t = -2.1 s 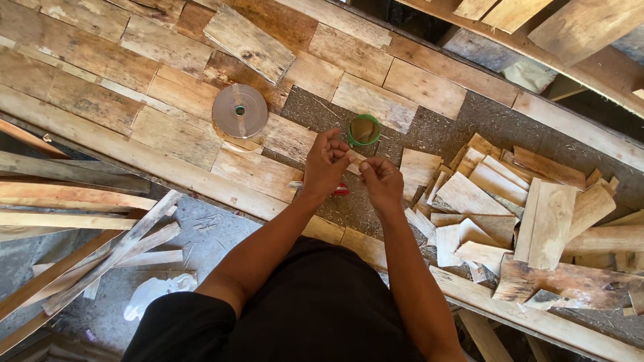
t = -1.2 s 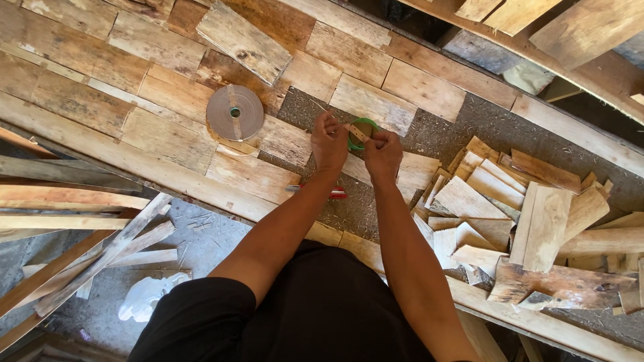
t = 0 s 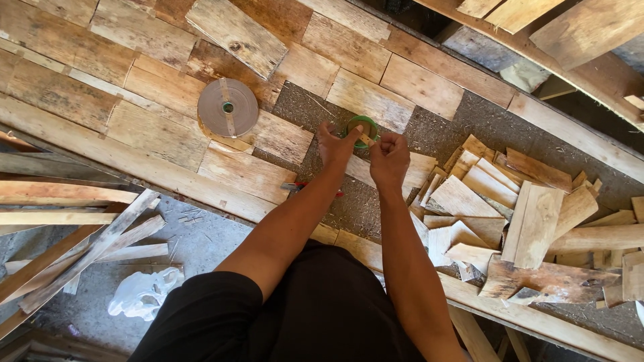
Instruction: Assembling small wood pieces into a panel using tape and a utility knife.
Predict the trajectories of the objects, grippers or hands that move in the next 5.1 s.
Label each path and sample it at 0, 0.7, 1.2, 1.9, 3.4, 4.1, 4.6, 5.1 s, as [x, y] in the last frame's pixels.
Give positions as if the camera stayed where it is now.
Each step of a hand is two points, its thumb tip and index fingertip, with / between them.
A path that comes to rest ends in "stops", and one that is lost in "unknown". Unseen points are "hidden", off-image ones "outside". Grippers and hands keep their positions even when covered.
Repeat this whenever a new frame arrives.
red utility knife: [302, 188] [302, 188] [302, 188] [302, 188] [302, 188] [311, 184] [342, 175] [348, 150]
strip of brown paper tape: [366, 140] [365, 136] [356, 133] [349, 138] [343, 141] [317, 125] [313, 123] [318, 128]
left hand: [360, 126]/[327, 121] [357, 131]/[355, 122] [349, 132]/[344, 131] [344, 138]/[338, 133] [339, 153]/[339, 152] [315, 137]/[318, 120] [311, 137]/[316, 116] [316, 141]/[324, 122]
right hand: [372, 141]/[382, 137] [372, 139]/[385, 127] [368, 129]/[393, 121] [360, 129]/[392, 123] [347, 139]/[347, 139] [325, 191]/[328, 179] [351, 185]/[355, 180] [368, 161]/[360, 142]

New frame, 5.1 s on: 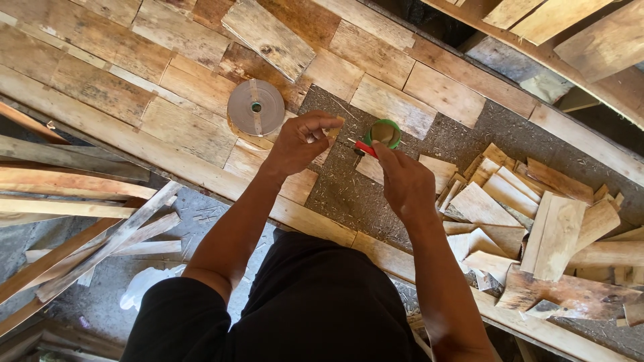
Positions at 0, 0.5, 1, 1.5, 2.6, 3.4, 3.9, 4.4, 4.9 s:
red utility knife: [365, 149] [357, 147] [356, 146] [365, 158] [371, 203] stops
strip of brown paper tape: [335, 129] [335, 130] [335, 132] [331, 127] [379, 156] hidden hidden hidden hidden
left hand: [333, 141]/[341, 123] [332, 144]/[341, 125] [333, 144]/[343, 126] [329, 143]/[337, 122] [375, 138]/[383, 115] [381, 96]/[381, 82] [386, 99]/[396, 85] [389, 106]/[396, 90] [387, 101]/[395, 92]
right hand: [383, 162]/[376, 142] [381, 161]/[370, 140] [380, 162]/[368, 140] [385, 177]/[375, 159] [389, 159]/[384, 157] [452, 123]/[460, 118] [440, 119]/[490, 115] stops

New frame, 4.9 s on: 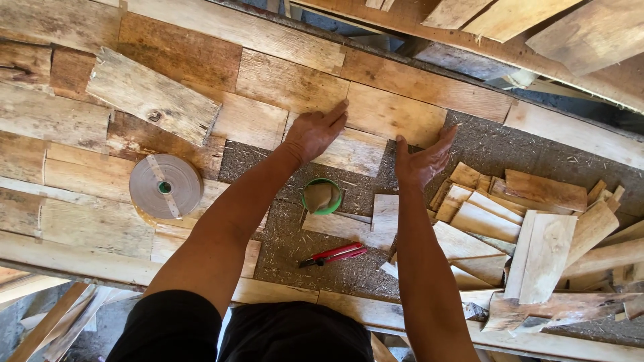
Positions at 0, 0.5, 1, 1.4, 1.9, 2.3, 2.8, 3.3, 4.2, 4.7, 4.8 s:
small piece of brown paper tape: hidden [367, 94] [354, 81] [354, 82] [353, 83] [352, 84] [350, 87] stops
right hand: [399, 137]/[458, 126] [370, 97]/[371, 94] [359, 84]/[359, 83] [359, 86]/[360, 82] [355, 86]/[359, 84] [352, 88]/[358, 86] [351, 91]/[359, 85] [357, 89]/[361, 77] [351, 89]/[366, 79] stops

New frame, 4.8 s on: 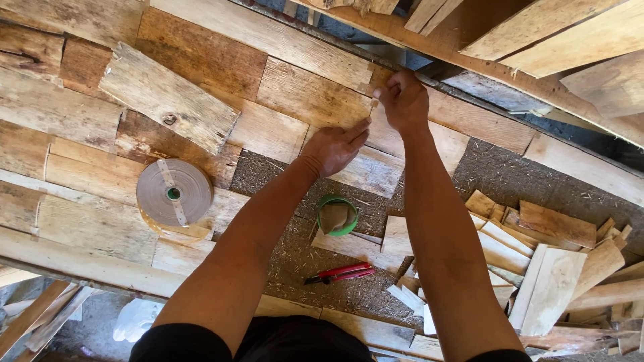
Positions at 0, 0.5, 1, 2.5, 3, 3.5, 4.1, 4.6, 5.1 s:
strip of brown paper tape: hidden hidden hidden hidden [365, 286] [350, 259] [348, 201] [344, 95] [307, 54]
left hand: [355, 147]/[363, 133] [358, 144]/[364, 130] [356, 143]/[363, 110] [349, 247]/[358, 197] [335, 240]/[347, 225] [346, 259]/[347, 252] [300, 175]/[296, 164] [302, 85]/[277, 47] [300, 70]/[273, 36]
right hand: [375, 92]/[391, 88] [376, 112]/[388, 84] [399, 216]/[405, 204] [355, 280]/[358, 283] [377, 291]/[376, 294] [359, 261]/[355, 261] [363, 201]/[365, 203] [339, 94]/[344, 92] [306, 50]/[310, 50]

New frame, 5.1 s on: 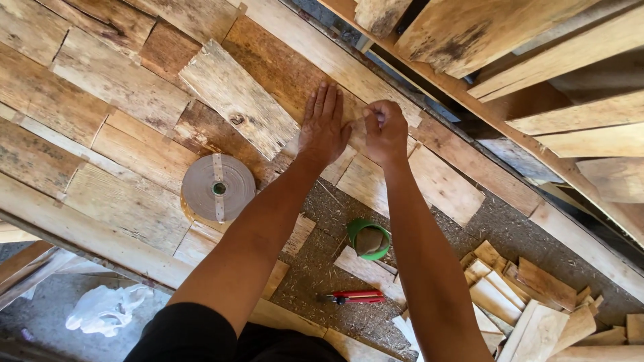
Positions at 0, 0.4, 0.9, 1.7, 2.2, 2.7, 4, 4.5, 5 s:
strip of brown paper tape: [366, 113] [337, 81] [334, 83] [337, 81] hidden hidden hidden [340, 79] [340, 79]
left hand: [352, 122]/[336, 87] [348, 123]/[333, 88] [349, 121]/[332, 90] [347, 123]/[332, 90] [347, 123]/[330, 90] [347, 123]/[331, 93] [348, 124]/[332, 104] stops
right hand: [366, 109]/[369, 110] [346, 78]/[347, 76] [342, 75]/[344, 75] [342, 71]/[342, 73] [333, 71]/[348, 65] [331, 77]/[349, 65] [333, 71]/[353, 65] [406, 147]/[413, 134] [435, 208]/[453, 175]

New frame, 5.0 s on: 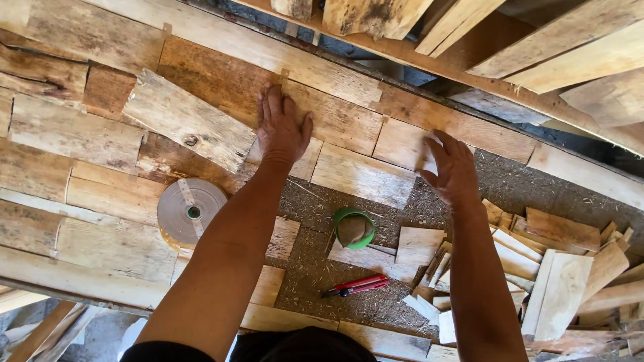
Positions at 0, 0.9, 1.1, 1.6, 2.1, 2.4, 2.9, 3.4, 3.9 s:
green cup with sponge: [353, 228] [353, 228] [353, 228] [353, 228] [353, 228] [353, 228] [349, 224] [334, 227] [257, 245]
left hand: [310, 113]/[287, 96] [309, 109]/[284, 91] [308, 108]/[282, 90] [298, 101]/[279, 85] [296, 117]/[277, 93] [275, 239]/[263, 218] [240, 281]/[223, 269] stops
right hand: [416, 177]/[426, 139] [417, 173]/[417, 151] [415, 178]/[414, 160] [387, 269]/[392, 255] [367, 314]/[372, 300] [347, 301]/[363, 285] [335, 224]/[380, 197] [323, 225]/[357, 200] [258, 248]/[268, 216]

